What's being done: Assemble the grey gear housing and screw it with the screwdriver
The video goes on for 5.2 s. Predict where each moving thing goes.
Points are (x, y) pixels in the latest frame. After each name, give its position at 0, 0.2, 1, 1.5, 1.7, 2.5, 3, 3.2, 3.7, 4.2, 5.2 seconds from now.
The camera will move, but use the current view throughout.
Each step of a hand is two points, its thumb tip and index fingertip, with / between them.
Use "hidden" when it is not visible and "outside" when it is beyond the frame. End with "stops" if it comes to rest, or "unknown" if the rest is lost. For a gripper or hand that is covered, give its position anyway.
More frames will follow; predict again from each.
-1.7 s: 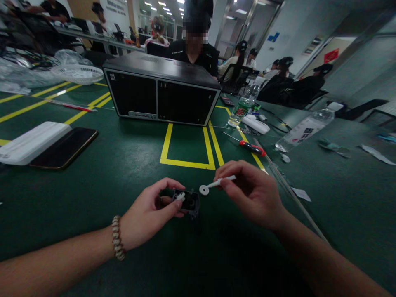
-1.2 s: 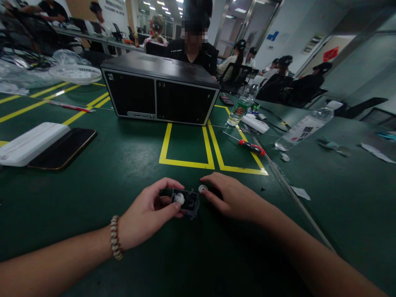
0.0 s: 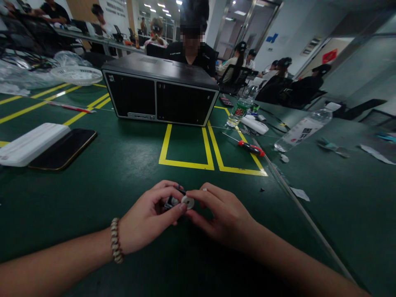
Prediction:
white plastic shaft: hidden (216, 194) (196, 208) (198, 205) (199, 205) (194, 197) (193, 197) (193, 197) (194, 201) stops
white plastic gear: (188, 202) (187, 200) (186, 199) (185, 200) (186, 202) (183, 196) (184, 196) (183, 196) (185, 200) (186, 201) (188, 203)
left hand: (187, 205)/(188, 207) (187, 201)/(187, 205) (186, 199)/(186, 206) (186, 202)/(184, 204) (185, 203)/(186, 202) (182, 197)/(183, 195) (182, 200)/(184, 196) (182, 199)/(184, 196) (184, 203)/(185, 201) stops
right hand: (189, 213)/(186, 196) (215, 197)/(193, 174) (193, 218)/(190, 216) (193, 215)/(197, 207) (193, 216)/(198, 205) (196, 201)/(192, 200) (198, 200)/(196, 202) (198, 201)/(195, 201) (199, 207)/(200, 214) (200, 203)/(205, 211) (200, 205)/(196, 206)

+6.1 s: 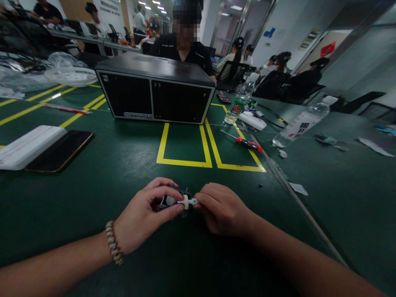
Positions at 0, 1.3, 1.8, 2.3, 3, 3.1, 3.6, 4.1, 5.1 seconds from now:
grey gear housing: (176, 201) (175, 200) (176, 203) (177, 202) (176, 201) (176, 200) (177, 202) (175, 201) (184, 201)
white plastic shaft: (191, 201) (191, 204) (186, 204) (186, 203) (187, 203) (187, 203) (188, 206) (191, 200) (215, 204)
left hand: (182, 206)/(183, 202) (185, 211)/(182, 199) (186, 212)/(186, 205) (185, 212)/(186, 202) (185, 212)/(186, 202) (185, 210)/(185, 201) (186, 213)/(187, 204) (186, 212)/(187, 202) (181, 199)/(181, 197)
right hand: (197, 202)/(193, 204) (198, 207)/(198, 214) (195, 207)/(191, 204) (194, 209)/(196, 216) (192, 210)/(198, 215) (193, 212)/(192, 204) (196, 211)/(198, 218) (198, 206)/(196, 214) (196, 203)/(190, 176)

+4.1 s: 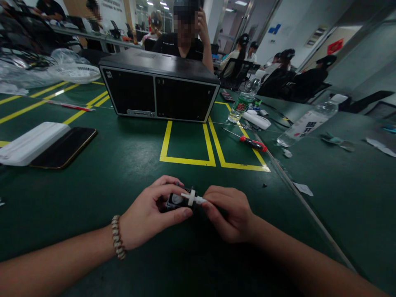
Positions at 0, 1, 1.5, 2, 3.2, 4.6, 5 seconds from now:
grey gear housing: (180, 200) (189, 200) (192, 202) (194, 207) (193, 191) (183, 202) (183, 203)
white plastic shaft: (196, 199) (220, 203) (216, 212) (210, 213) (210, 203) (221, 197) (204, 202)
white plastic gear: (192, 198) hidden hidden hidden hidden (217, 197) (198, 204)
white stepped gear: (176, 198) (183, 197) (186, 199) (185, 211) hidden (190, 215) (190, 215)
left hand: (191, 211)/(192, 201) (186, 198)/(186, 195) (179, 200)/(192, 195) (177, 215)/(187, 212) (191, 291)/(201, 293) (183, 210)/(190, 189) (182, 212)/(190, 190)
right hand: (203, 205)/(201, 213) (201, 202)/(195, 175) (193, 217)/(189, 187) (196, 219)/(185, 195) (195, 202)/(191, 180) (230, 184)/(205, 182) (202, 207)/(202, 196)

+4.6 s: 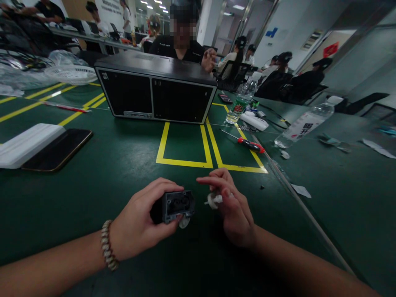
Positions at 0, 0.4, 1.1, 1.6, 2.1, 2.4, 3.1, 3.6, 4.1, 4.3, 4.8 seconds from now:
grey gear housing: (178, 205) (178, 206) (176, 207) (174, 208) (174, 204) (176, 209) (176, 210) (176, 214) (176, 214) (176, 214) (174, 210)
white plastic shaft: (216, 200) (199, 205) (188, 203) (187, 204) (189, 202) (188, 205) (200, 210) (190, 215) (191, 211) (191, 209) (192, 205)
white plastic gear: (212, 200) (192, 207) (185, 203) (184, 204) (183, 201) (186, 204) (195, 209) (188, 215) (188, 216) (188, 215) (186, 206)
left hand: (178, 214)/(185, 191) (177, 216)/(185, 193) (175, 214)/(185, 192) (176, 214)/(186, 193) (178, 212)/(183, 190) (177, 214)/(186, 195) (179, 220)/(185, 214) (179, 223)/(187, 217) (179, 225)/(191, 214) (178, 224)/(193, 212) (175, 219)/(188, 205)
right hand: (225, 187)/(200, 184) (196, 210)/(197, 199) (193, 213)/(188, 215) (191, 215)/(189, 212) (196, 209)/(187, 204) (192, 206)/(204, 224) (202, 201)/(224, 232) (192, 210)/(209, 234) (188, 207)/(211, 229) (192, 210)/(210, 230) (186, 210)/(183, 187)

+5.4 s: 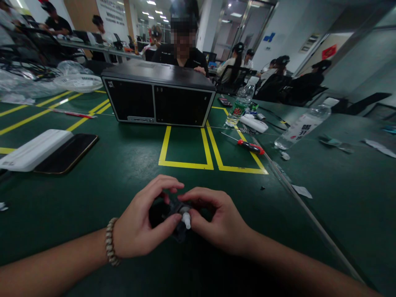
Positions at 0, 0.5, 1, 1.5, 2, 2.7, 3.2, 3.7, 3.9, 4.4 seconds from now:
grey gear housing: (180, 220) (175, 217) (178, 211) (170, 197) (168, 192) (169, 194) stops
white plastic shaft: (187, 220) (184, 211) (177, 198) (168, 183) (164, 181) (170, 190) (174, 194) (176, 195) stops
white plastic gear: (185, 214) (181, 208) (176, 200) (169, 188) (166, 185) (169, 188) (170, 191) stops
white stepped gear: (184, 211) (184, 211) (184, 211) (184, 211) (189, 204) (170, 202) (174, 203) (177, 200) hidden hidden
left hand: (176, 213)/(183, 189) (177, 214)/(189, 198) (177, 202)/(182, 195) (172, 188)/(173, 177) (170, 184)/(171, 175) (170, 190)/(176, 182) (172, 194)/(178, 190) stops
right hand: (186, 214)/(177, 202) (179, 207)/(182, 201) (184, 195)/(183, 189) (183, 216)/(182, 190) (188, 215)/(182, 203) (182, 216)/(174, 211) (183, 214)/(175, 209) (182, 210)/(175, 209) (182, 210)/(175, 209) (182, 210)/(173, 206)

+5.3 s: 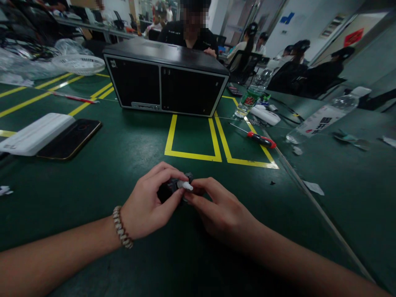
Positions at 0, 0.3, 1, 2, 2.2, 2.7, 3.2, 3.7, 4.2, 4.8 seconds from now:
grey gear housing: (180, 186) (180, 187) (180, 190) (187, 188) (187, 187) (183, 188) (184, 186) (187, 191) (189, 196) (187, 192)
white plastic shaft: (187, 186) (188, 187) (187, 184) (184, 186) (183, 185) (180, 188) (180, 184) (179, 189) (181, 198) (178, 192)
white plastic gear: (181, 184) (181, 184) (181, 184) (185, 183) (185, 182) (182, 184) (181, 183) (180, 188) (183, 195) (180, 191)
left hand: (182, 187)/(189, 182) (181, 187)/(188, 182) (181, 192)/(190, 179) (186, 191)/(194, 174) (189, 194)/(193, 172) (188, 192)/(190, 172) (187, 190)/(188, 170) (192, 193)/(183, 173) (195, 202)/(192, 187) (193, 198)/(188, 182)
right hand: (192, 200)/(183, 195) (192, 201)/(182, 198) (195, 199)/(195, 198) (193, 201)/(197, 194) (195, 199)/(196, 192) (197, 198)/(196, 198) (192, 209)/(195, 199) (190, 201)/(195, 191) (198, 209)/(199, 203) (195, 212)/(198, 185)

